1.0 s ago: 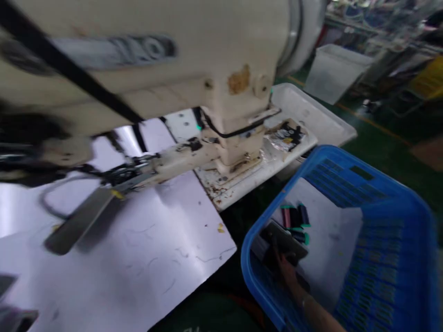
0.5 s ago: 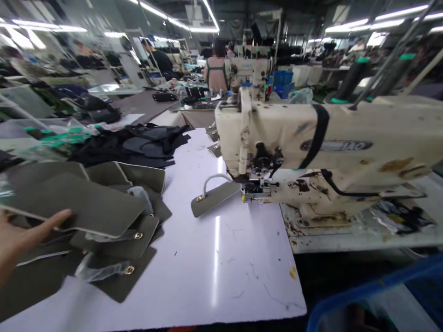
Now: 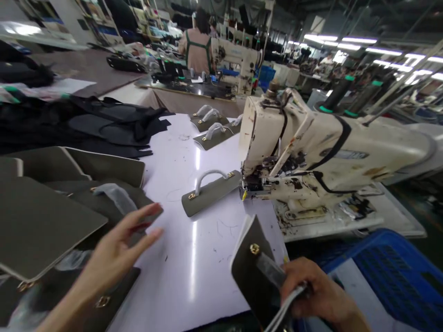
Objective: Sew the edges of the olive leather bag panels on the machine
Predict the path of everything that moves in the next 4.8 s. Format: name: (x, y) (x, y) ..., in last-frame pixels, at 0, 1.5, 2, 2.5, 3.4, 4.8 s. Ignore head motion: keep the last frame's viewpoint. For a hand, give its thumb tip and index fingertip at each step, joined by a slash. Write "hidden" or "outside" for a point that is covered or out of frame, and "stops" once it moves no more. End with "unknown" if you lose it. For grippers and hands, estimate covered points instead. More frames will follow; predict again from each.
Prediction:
olive leather panel with wrapped handle: (262, 277) (211, 266) (167, 216) (205, 220) (212, 180) (222, 163)
pink thread snips: hidden (211, 245) (212, 242) (234, 202) (256, 206) (256, 199)
left hand: (172, 239)/(171, 210) (189, 271)/(189, 267) unknown
right hand: (288, 323)/(286, 309) (199, 255)/(210, 262) (187, 244)/(190, 236) (221, 203)/(223, 212) (242, 200)/(238, 209) (243, 187)/(237, 198)

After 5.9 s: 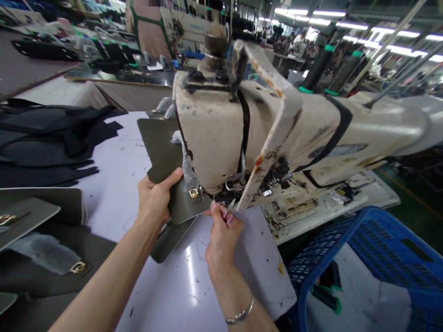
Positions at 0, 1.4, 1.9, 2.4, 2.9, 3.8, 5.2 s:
olive leather panel with wrapped handle: (173, 171) (138, 257) (183, 238) (167, 239) (167, 239) (167, 239) (193, 235)
olive leather panel with wrapped handle: (168, 242) (168, 242) (168, 242) (175, 187) (129, 183) (132, 185) (166, 122)
pink thread snips: (228, 214) (239, 220) (240, 214) (203, 233) (193, 217) (189, 214) (247, 220)
right hand: (215, 201)/(206, 214) (222, 214)/(223, 229) (223, 207)/(223, 219) (179, 233)/(182, 234) (193, 199)/(180, 205) (188, 192)/(182, 198) (228, 221)/(229, 229)

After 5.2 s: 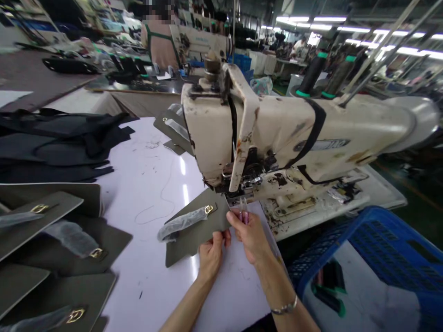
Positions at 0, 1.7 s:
left hand: (218, 228)/(224, 245) (227, 230)/(232, 251)
right hand: (227, 212)/(228, 221) (230, 217)/(231, 232)

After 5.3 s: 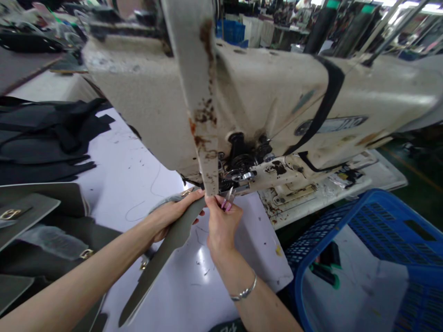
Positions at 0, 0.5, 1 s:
olive leather panel with wrapped handle: (165, 251) (189, 256) (227, 252)
left hand: (207, 189)/(204, 205) (206, 195)/(210, 207) (210, 198)/(221, 199)

